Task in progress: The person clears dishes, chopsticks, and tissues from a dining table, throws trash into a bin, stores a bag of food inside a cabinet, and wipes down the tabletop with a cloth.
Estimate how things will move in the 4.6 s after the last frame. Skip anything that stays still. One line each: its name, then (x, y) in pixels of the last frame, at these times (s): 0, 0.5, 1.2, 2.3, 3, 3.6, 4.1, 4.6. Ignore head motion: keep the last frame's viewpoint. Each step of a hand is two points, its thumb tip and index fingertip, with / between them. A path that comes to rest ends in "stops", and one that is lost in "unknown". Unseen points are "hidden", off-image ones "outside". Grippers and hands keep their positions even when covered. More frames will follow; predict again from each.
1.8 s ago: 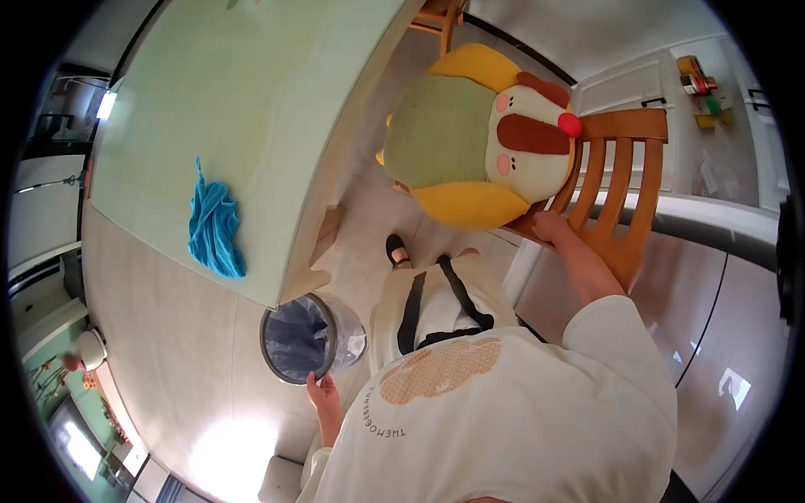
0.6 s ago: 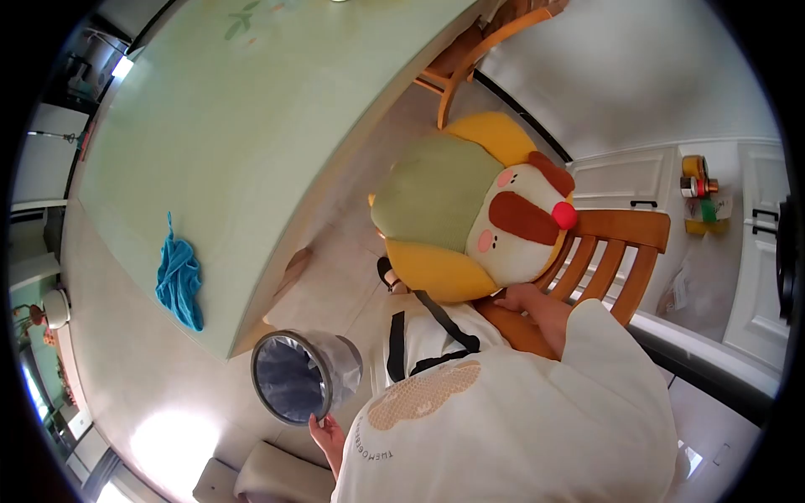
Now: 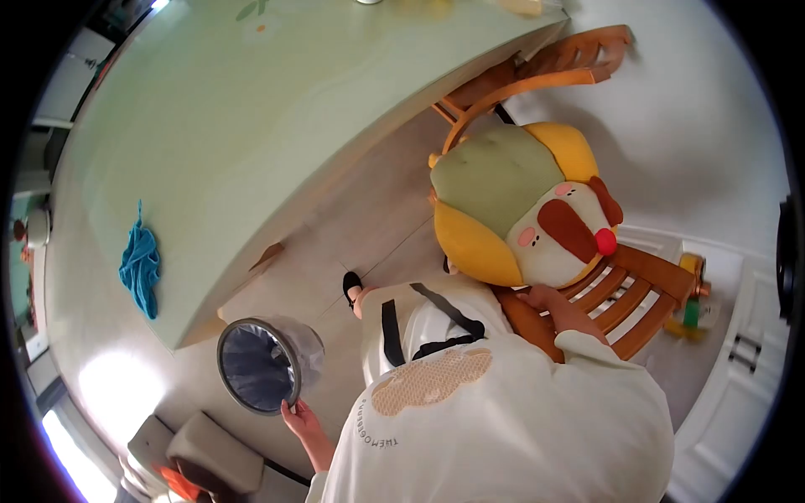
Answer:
gray trash bin with liner: (267, 363) (273, 363) (273, 358) (271, 350) (268, 348) (276, 343) (266, 324) (280, 336)
wooden chair with cartoon cushion: (563, 241) (563, 243) (559, 238) (552, 227) stops
left hand: (281, 402)/(284, 400) (284, 400)/(287, 399) (289, 399)/(292, 398) (283, 397)/(287, 397) (285, 395)/(288, 394) (297, 365)/(299, 364) (289, 339)/(291, 338) (304, 340)/(310, 339)
right hand: (516, 297)/(530, 299) (526, 307)/(541, 311) (533, 300)/(547, 301) (491, 242)/(491, 240) (515, 22)/(530, 29) outside (299, 255)/(281, 254) (317, 304)/(304, 303)

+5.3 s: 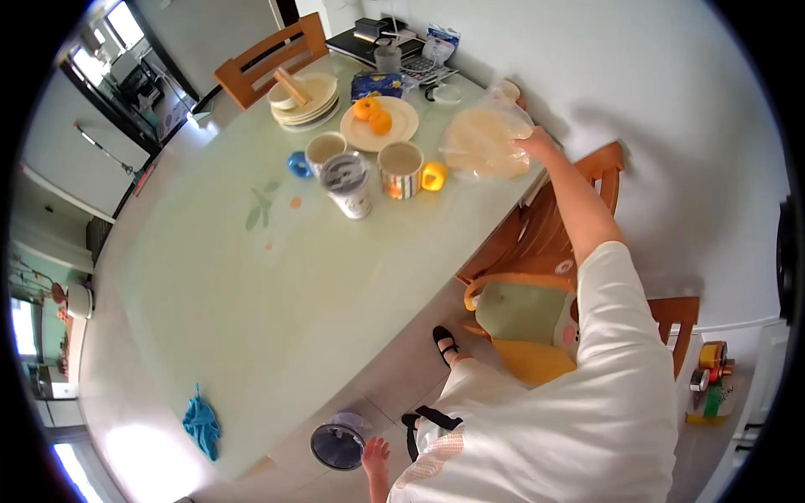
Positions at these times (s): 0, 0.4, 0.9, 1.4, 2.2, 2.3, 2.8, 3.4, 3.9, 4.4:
clear plastic bag of flatbread: (485, 141) (475, 147) (517, 128) (517, 238) (332, 296) (325, 298) (313, 310) (313, 310) (317, 311) (299, 302)
left hand: (376, 442)/(373, 438) (418, 359)/(414, 351) (466, 283)/(462, 264) (457, 253)/(466, 239) (290, 327)/(297, 314) (284, 332)/(291, 318) (281, 349)/(288, 333) (282, 333)/(291, 321) (300, 326)/(308, 315) (296, 326)/(307, 310)
right hand: (510, 144)/(525, 134) (497, 152)/(511, 153) (555, 127)/(552, 128) (555, 291)/(548, 266) (396, 316)/(399, 307) (398, 320)/(397, 311) (362, 298)/(334, 262) (356, 298)/(352, 278) (344, 343)/(333, 320) (363, 287)/(341, 291)

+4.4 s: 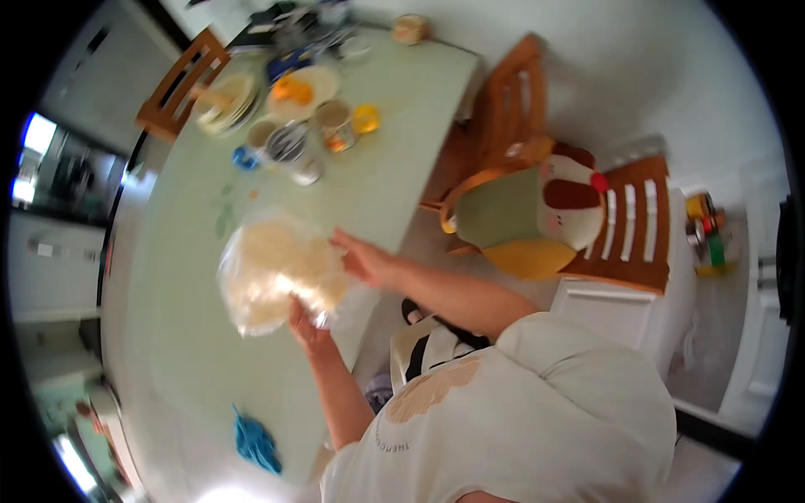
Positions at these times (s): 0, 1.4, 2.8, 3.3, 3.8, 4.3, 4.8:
clear plastic bag of flatbread: (284, 273) (579, 218) (686, 306) (696, 301) stops
striped mug with yellow handle: (336, 124) (336, 124) (336, 124) (336, 124) (336, 124) (335, 125) (387, 71)
left hand: (290, 296)/(295, 279) (552, 219)/(550, 214) (567, 244)/(564, 242) (476, 258)/(476, 255) (377, 288)/(374, 283) (374, 286)/(333, 271) (375, 285)/(332, 273)
right hand: (335, 230)/(317, 245) (624, 250)/(614, 229) (689, 329)/(683, 341) (667, 199)/(678, 198) (428, 126)/(417, 106) (366, 129)/(371, 120) (406, 75)/(416, 73)

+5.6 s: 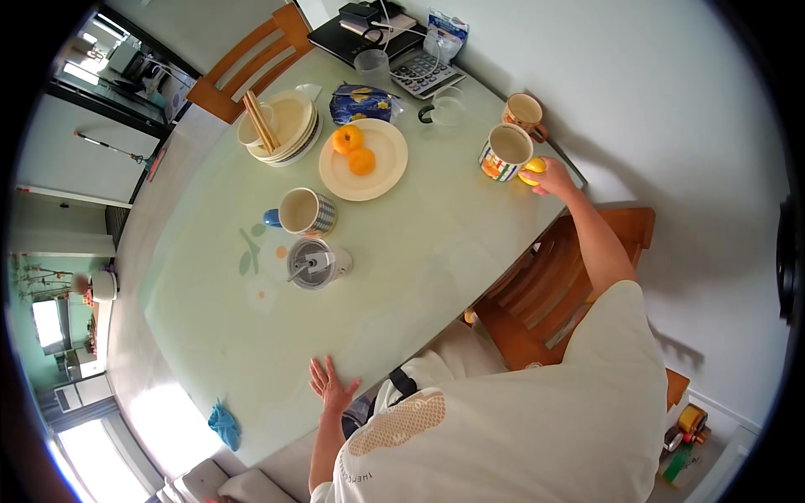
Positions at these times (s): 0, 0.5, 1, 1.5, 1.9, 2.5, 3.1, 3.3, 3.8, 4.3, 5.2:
glass cup with dark green handle: (445, 112) (445, 112) (451, 110) (473, 108) stops
cream plate with two oranges: (364, 160) (364, 160) (364, 160) (364, 160) (365, 161) (405, 158) stops
white tumbler with lid: (317, 263) (317, 263) (317, 263) (317, 263) (317, 263) (317, 263) (314, 264) (351, 256) (584, 192) (564, 153) (567, 155)
right hand: (521, 173)/(528, 170) (409, 123)/(419, 122) (427, 108)/(426, 113) (435, 130)/(437, 136) (401, 157)/(401, 153) (406, 218)/(409, 185) (328, 284)/(296, 251) (356, 276)/(334, 231) (592, 203)/(608, 151) (563, 154)/(575, 119) (299, 239)/(285, 200)

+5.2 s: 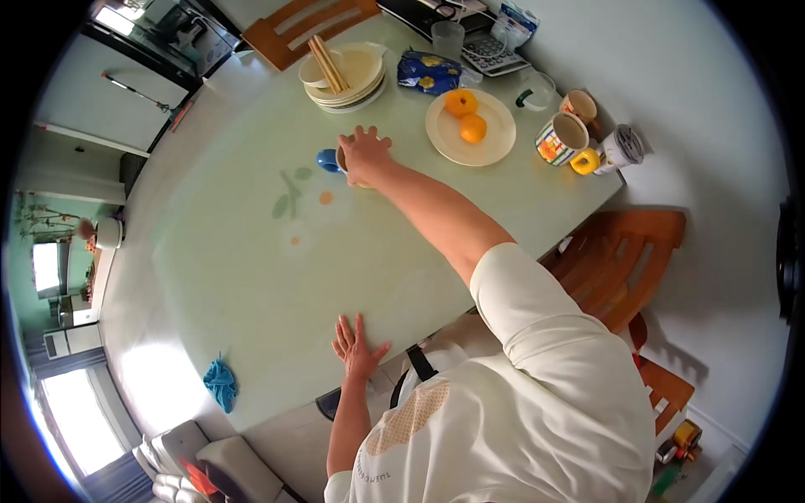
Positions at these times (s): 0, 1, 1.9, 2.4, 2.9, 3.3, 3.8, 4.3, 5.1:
checked mug with blue handle: (351, 160) (507, 204) (520, 199) stops
blue cleaning cloth: (220, 384) (220, 384) (220, 384) (218, 380) (233, 375) (279, 337) (427, 278) (405, 171) (302, 194)
left hand: (389, 347)/(357, 315) (386, 348)/(355, 318) (275, 398)/(254, 396) (226, 390)/(215, 384) (222, 385)/(226, 368) (261, 352)/(265, 340) (291, 354)/(280, 344) (290, 350)/(277, 340) (290, 352)/(276, 339)
right hand: (354, 182)/(346, 140) (516, 225)/(495, 183) (361, 361)/(341, 353) (332, 384)/(322, 377) (237, 356)/(238, 357) (284, 311)/(279, 311) (434, 305)/(424, 283) (397, 198)/(394, 177) (315, 204)/(313, 194)

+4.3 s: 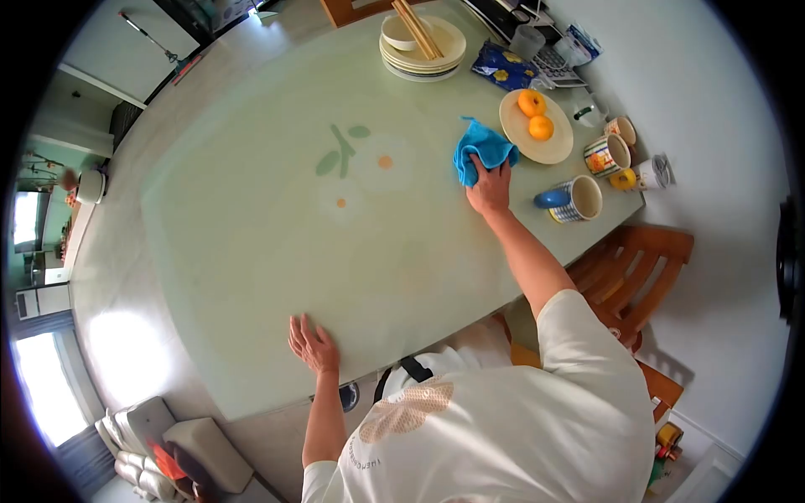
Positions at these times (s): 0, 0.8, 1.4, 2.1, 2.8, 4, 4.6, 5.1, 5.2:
blue cleaning cloth: (482, 152) (367, 151) (293, 258) (348, 301) (338, 334) (242, 394) (216, 405) (256, 351) (289, 336)
left hand: (318, 328)/(303, 316) (318, 330)/(302, 315) (319, 332)/(303, 317) (320, 335)/(302, 320) (316, 350)/(298, 336) (252, 422)/(244, 423) (224, 413)/(223, 406) (226, 407)/(226, 403) (225, 399)/(219, 397)
right hand: (467, 176)/(470, 155) (380, 165)/(380, 154) (308, 267)/(298, 259) (363, 318)/(357, 308) (356, 348)/(351, 341) (263, 404)/(246, 405) (231, 413)/(220, 414) (279, 362)/(255, 358) (307, 348)/(285, 341)

